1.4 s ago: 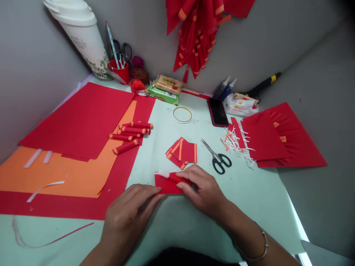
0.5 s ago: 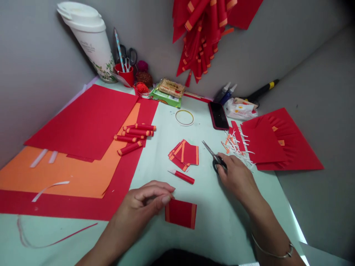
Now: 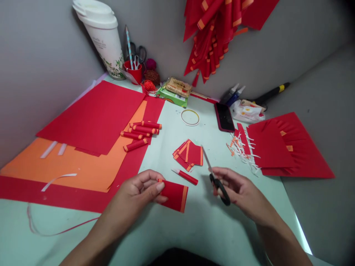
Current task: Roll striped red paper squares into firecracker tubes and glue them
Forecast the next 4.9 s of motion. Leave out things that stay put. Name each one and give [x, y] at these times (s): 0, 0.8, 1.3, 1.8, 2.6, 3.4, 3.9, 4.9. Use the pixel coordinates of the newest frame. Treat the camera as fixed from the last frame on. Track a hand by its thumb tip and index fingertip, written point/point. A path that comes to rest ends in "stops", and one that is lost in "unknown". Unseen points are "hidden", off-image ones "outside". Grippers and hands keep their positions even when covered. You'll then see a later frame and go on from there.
red paper square with orange stripes: [174, 196] [174, 201] [177, 203] [175, 203] [174, 201] [170, 186] [169, 182] [188, 203]
black-handled scissors: [215, 180] [196, 201] [194, 205] [191, 203] [190, 201] [215, 171] [230, 162] [232, 163]
red pen with translucent white cap: [185, 176] [185, 176] [185, 176] [185, 176] [185, 176] [185, 176] [185, 176] [193, 173]
left hand: [167, 182]/[163, 185] [171, 186]/[170, 190] [170, 191]/[173, 195] [169, 190]/[173, 194] [169, 189]/[170, 193] [162, 191]/[161, 192] [157, 191]/[160, 199] [183, 224]/[187, 230]
right hand: [214, 187]/[208, 172] [207, 217]/[193, 194] [207, 220]/[193, 199] [205, 216]/[190, 199] [204, 215]/[189, 197] [221, 182]/[215, 167] [233, 169]/[232, 160] [202, 180]/[198, 175]

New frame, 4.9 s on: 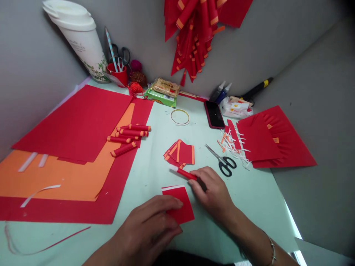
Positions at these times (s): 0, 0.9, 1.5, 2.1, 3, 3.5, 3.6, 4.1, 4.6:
red paper square with orange stripes: [179, 205] [174, 192] stops
red pen with translucent white cap: [184, 174] [174, 192] [175, 202] [176, 202] [176, 202] [173, 202] [173, 202] hidden hidden
left hand: [174, 226]/[177, 232] [163, 205]/[172, 201] [166, 207]/[172, 204] [167, 206]/[172, 201] [168, 204]/[168, 204] [170, 205]/[168, 203] [171, 206]/[169, 202] [168, 199]/[166, 204] [168, 197]/[165, 204]
right hand: [193, 179]/[189, 175] [182, 196]/[176, 191] [179, 211]/[174, 199] [178, 209]/[179, 200] [179, 210]/[178, 201] [179, 202]/[176, 203] [179, 202]/[177, 204] [181, 202]/[176, 196] [182, 208]/[175, 204]

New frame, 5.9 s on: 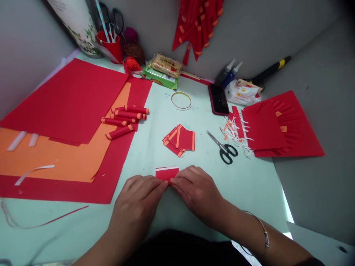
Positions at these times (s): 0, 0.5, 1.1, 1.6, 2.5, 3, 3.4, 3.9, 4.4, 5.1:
red paper square with orange stripes: [167, 176] [165, 174] [163, 173] [165, 164] [163, 167] [163, 168] [165, 173] [165, 171] [165, 170] [160, 166]
red pen with translucent white cap: hidden hidden [156, 177] [154, 167] [154, 169] [157, 170] [162, 173] [162, 172] [163, 171] [156, 166]
left hand: [161, 190]/[170, 186] [163, 185]/[166, 185] [159, 190]/[157, 189] [164, 176]/[166, 186] [163, 176]/[165, 181] [162, 176]/[164, 170] [161, 181]/[165, 169] [163, 180]/[166, 169] [163, 180]/[167, 168] [161, 172]/[160, 162]
right hand: [173, 182]/[172, 187] [170, 183]/[173, 189] [169, 180]/[169, 182] [170, 176]/[165, 174] [166, 178]/[156, 173] [166, 191]/[158, 175] [163, 189]/[161, 174] [160, 196]/[160, 174] [160, 193]/[161, 172] [159, 201]/[157, 163]

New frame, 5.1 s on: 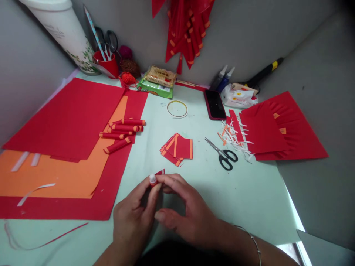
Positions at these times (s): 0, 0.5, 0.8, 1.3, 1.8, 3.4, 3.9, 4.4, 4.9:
red paper square with orange stripes: [157, 179] [160, 180] [161, 178] [158, 179] [160, 175] [149, 175] [147, 176] [149, 177] [152, 182]
red pen with translucent white cap: [153, 180] [158, 180] [161, 176] [158, 174] [158, 173] [140, 166] [138, 167] [139, 168] [142, 171]
left hand: [158, 184]/[158, 174] [160, 186]/[164, 176] [162, 181]/[166, 175] [161, 180]/[164, 173] [161, 180]/[162, 171] unknown
right hand: [155, 218]/[153, 178] [157, 218]/[157, 180] [163, 213]/[162, 176] [165, 206]/[164, 174] [160, 209]/[159, 177] [153, 220]/[153, 187] [154, 224]/[154, 188] [153, 205]/[161, 188] [150, 203]/[161, 193]

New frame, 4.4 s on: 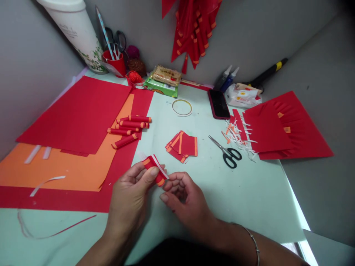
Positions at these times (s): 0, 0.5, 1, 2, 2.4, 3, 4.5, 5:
red paper square with orange stripes: [156, 171] [159, 175] [154, 184] [162, 174] [165, 176] [160, 175] [156, 168] [162, 175]
red pen with translucent white cap: [147, 162] [150, 164] [137, 183] [150, 165] [156, 163] [149, 172] [143, 159] [162, 175]
left hand: [160, 164]/[157, 164] [165, 168]/[160, 171] [168, 172]/[155, 175] [164, 170]/[161, 167] [167, 171]/[166, 167] [163, 175]/[162, 171] [161, 165]/[157, 161] [163, 171]/[163, 165]
right hand: [160, 197]/[167, 182] [157, 196]/[167, 187] [164, 193]/[170, 189] [167, 189]/[175, 183] [168, 194]/[173, 188] [173, 189]/[174, 181] [175, 187]/[179, 174] [167, 191]/[172, 187]

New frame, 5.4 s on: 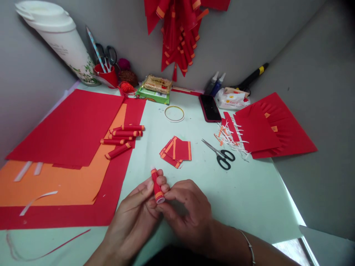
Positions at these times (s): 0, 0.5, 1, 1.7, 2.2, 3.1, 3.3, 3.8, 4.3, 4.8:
red paper square with orange stripes: [158, 185] [154, 183] [159, 193] [155, 196] [158, 185] [159, 186] [164, 188] [168, 189] [172, 189] [172, 187]
red pen with translucent white cap: [158, 188] [142, 173] [144, 200] [136, 207] [139, 183] [153, 183] [159, 186] [167, 193] [171, 194] [171, 192]
left hand: [158, 183]/[158, 171] [156, 177]/[156, 172] [160, 194]/[157, 191] [155, 199]/[149, 198] [159, 184]/[155, 179] [163, 187]/[164, 184] [168, 191]/[173, 189] [164, 197]/[173, 187] [163, 195]/[177, 185] [164, 195]/[177, 183]
right hand: [163, 203]/[163, 199] [165, 197]/[166, 192] [170, 196]/[166, 187] [163, 197]/[166, 186] [164, 192]/[168, 189] [170, 197]/[162, 195] [173, 193]/[163, 191] [174, 189]/[167, 191] stops

